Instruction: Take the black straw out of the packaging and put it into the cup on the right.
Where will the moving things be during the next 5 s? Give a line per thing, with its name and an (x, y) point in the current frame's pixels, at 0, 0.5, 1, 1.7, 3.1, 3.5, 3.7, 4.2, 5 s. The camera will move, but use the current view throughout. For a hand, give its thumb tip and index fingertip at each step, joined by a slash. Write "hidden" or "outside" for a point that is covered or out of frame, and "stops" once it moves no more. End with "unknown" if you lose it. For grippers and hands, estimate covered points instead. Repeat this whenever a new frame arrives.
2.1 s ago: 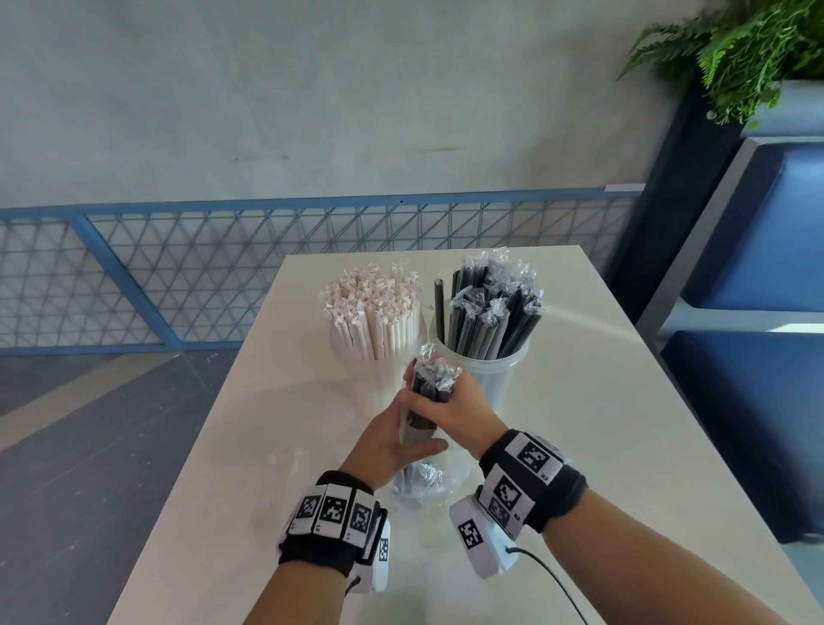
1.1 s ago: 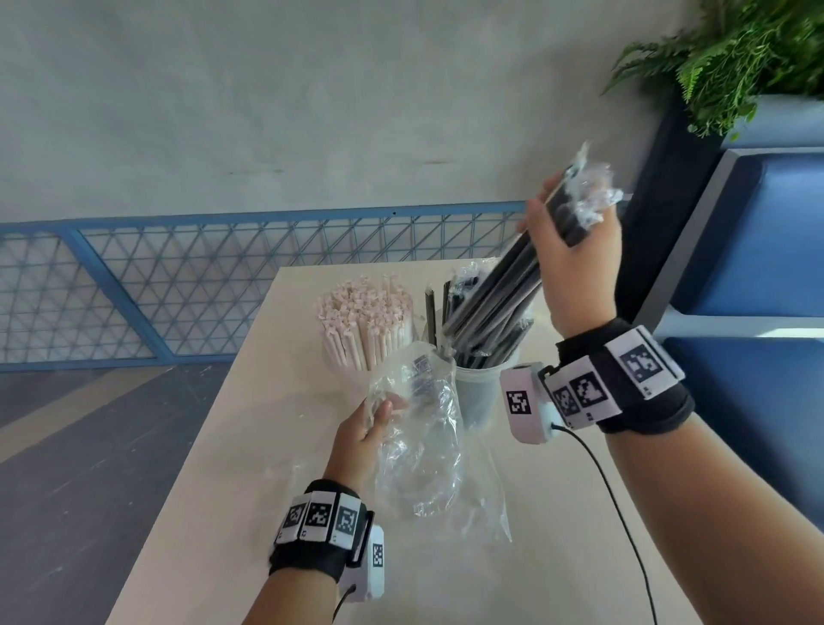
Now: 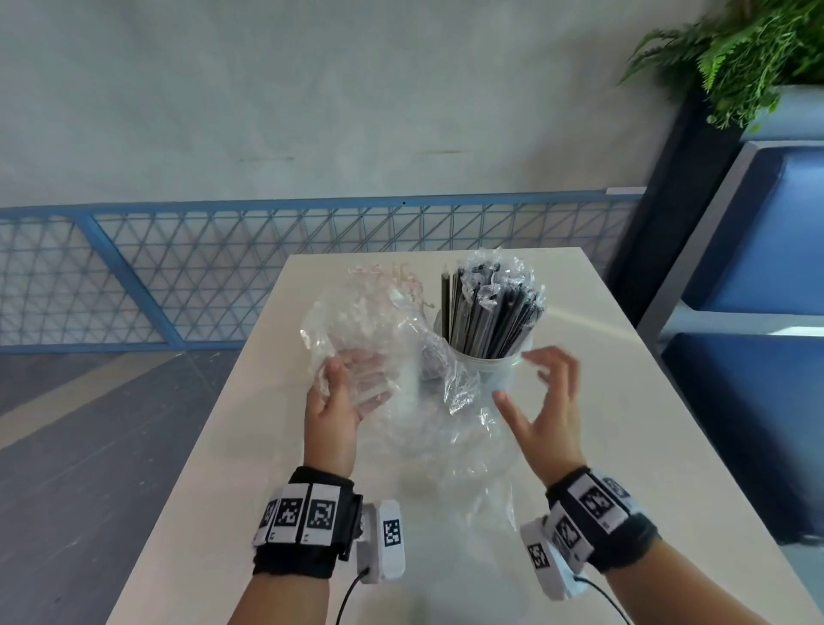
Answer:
clear plastic packaging bag: (418, 393) (429, 422) (439, 467) (423, 488) (480, 472) stops
left hand: (334, 354)/(369, 356) (355, 379)/(331, 360) (339, 415)/(329, 446) (341, 433)/(338, 459) (479, 391)/(435, 313) (497, 337)/(450, 257) (498, 348)/(466, 273) (504, 299)/(442, 204) (514, 235)/(491, 226)
right hand: (495, 387)/(519, 353) (486, 434)/(481, 422) (513, 420)/(525, 424) (462, 496)/(457, 442) (503, 395)/(532, 345) (487, 340)/(527, 258) (470, 325)/(501, 251) (478, 274)/(506, 215) (476, 332)/(504, 254)

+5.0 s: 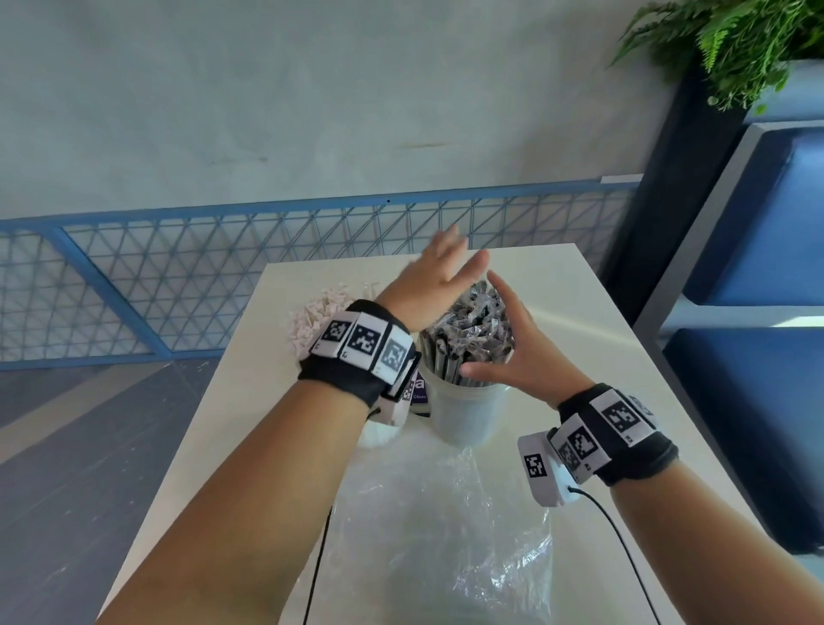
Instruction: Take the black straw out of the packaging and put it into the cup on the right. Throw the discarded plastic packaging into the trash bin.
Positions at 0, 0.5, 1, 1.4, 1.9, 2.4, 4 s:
clear plastic packaging bag: (453, 539) (453, 539) (453, 539) (409, 548) (438, 541) (646, 401) hidden
left hand: (492, 260)/(471, 240) (465, 331)/(441, 276) (396, 436)/(395, 405) (378, 514)/(372, 462) (394, 482)/(388, 480) (473, 468)/(488, 428) unknown
right hand: (455, 367)/(487, 272) (465, 331)/(487, 286) (463, 398)/(479, 367) (438, 506)/(426, 453) (487, 450)/(510, 396) (611, 541)/(642, 468) unknown

